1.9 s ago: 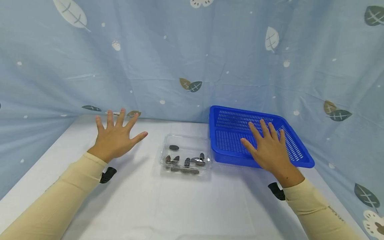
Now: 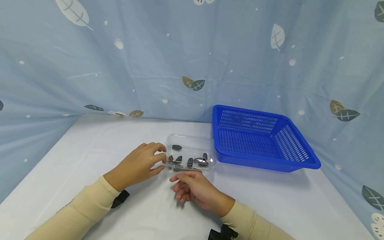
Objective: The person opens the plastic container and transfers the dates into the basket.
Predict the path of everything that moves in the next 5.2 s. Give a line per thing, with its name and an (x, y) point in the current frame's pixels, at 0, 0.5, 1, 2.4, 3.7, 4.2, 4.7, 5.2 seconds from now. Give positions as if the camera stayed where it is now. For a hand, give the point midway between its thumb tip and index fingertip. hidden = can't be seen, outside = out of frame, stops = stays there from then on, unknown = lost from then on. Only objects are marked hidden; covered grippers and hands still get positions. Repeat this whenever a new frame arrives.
clear plastic clamshell container: (190, 153) (183, 151) stops
left hand: (161, 167) (157, 170) (157, 169) (153, 163) (195, 164) (193, 154) (172, 127) (164, 130)
right hand: (170, 181) (165, 173) (167, 170) (177, 177) (201, 173) stops

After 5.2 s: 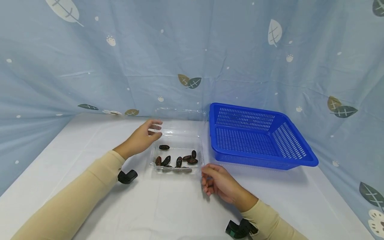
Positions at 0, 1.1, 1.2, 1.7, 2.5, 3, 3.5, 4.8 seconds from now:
clear plastic clamshell container: (178, 152) (179, 158) (179, 158) (181, 158) stops
dark dried date: (179, 161) (179, 161) (179, 161) (183, 172) (180, 166) (219, 126) (234, 128) (222, 151)
left hand: (159, 129) (161, 140) (162, 139) (162, 142) stops
right hand: (200, 174) (181, 160) (180, 163) (182, 170) (181, 165) (218, 126) (235, 129) (222, 151)

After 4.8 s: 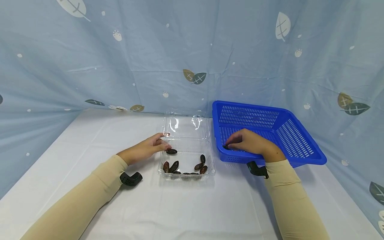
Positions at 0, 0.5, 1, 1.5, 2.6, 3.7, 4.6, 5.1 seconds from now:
dark dried date: (199, 166) (199, 166) (199, 166) (199, 166) hidden (200, 168) (195, 166) (198, 150)
right hand: (226, 147) (227, 151) (227, 151) (221, 129) (184, 168) (194, 175) (188, 170) (193, 154)

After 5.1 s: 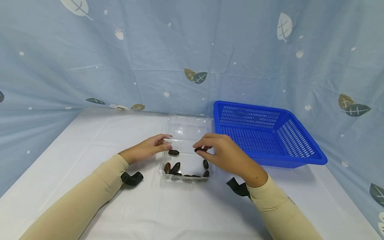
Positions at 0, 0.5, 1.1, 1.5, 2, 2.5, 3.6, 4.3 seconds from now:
dark dried date: (199, 149) (226, 124) (231, 139) (231, 150) hidden hidden hidden hidden
right hand: (194, 153) (223, 127) (229, 139) (230, 143) (217, 135) (179, 163) (180, 176) (181, 168)

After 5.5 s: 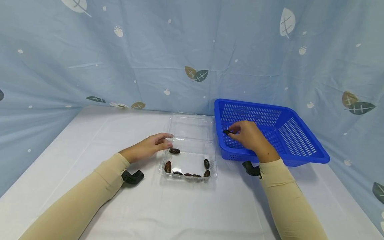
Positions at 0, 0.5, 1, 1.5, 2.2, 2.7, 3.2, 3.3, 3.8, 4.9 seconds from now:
dark dried date: (227, 132) (228, 145) (229, 145) (230, 146) stops
right hand: (228, 134) (226, 144) (226, 149) (228, 145) (226, 146) (220, 130) (174, 151) (171, 155) (169, 165) (170, 171)

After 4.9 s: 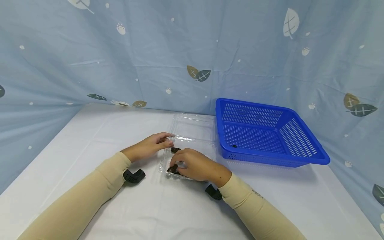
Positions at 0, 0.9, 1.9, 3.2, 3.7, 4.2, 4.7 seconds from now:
reddish-brown dried date: (172, 169) (181, 147) (229, 123) (233, 142) stops
right hand: (171, 170) (183, 149) (231, 123) (235, 129) (199, 129) (175, 146) (173, 151)

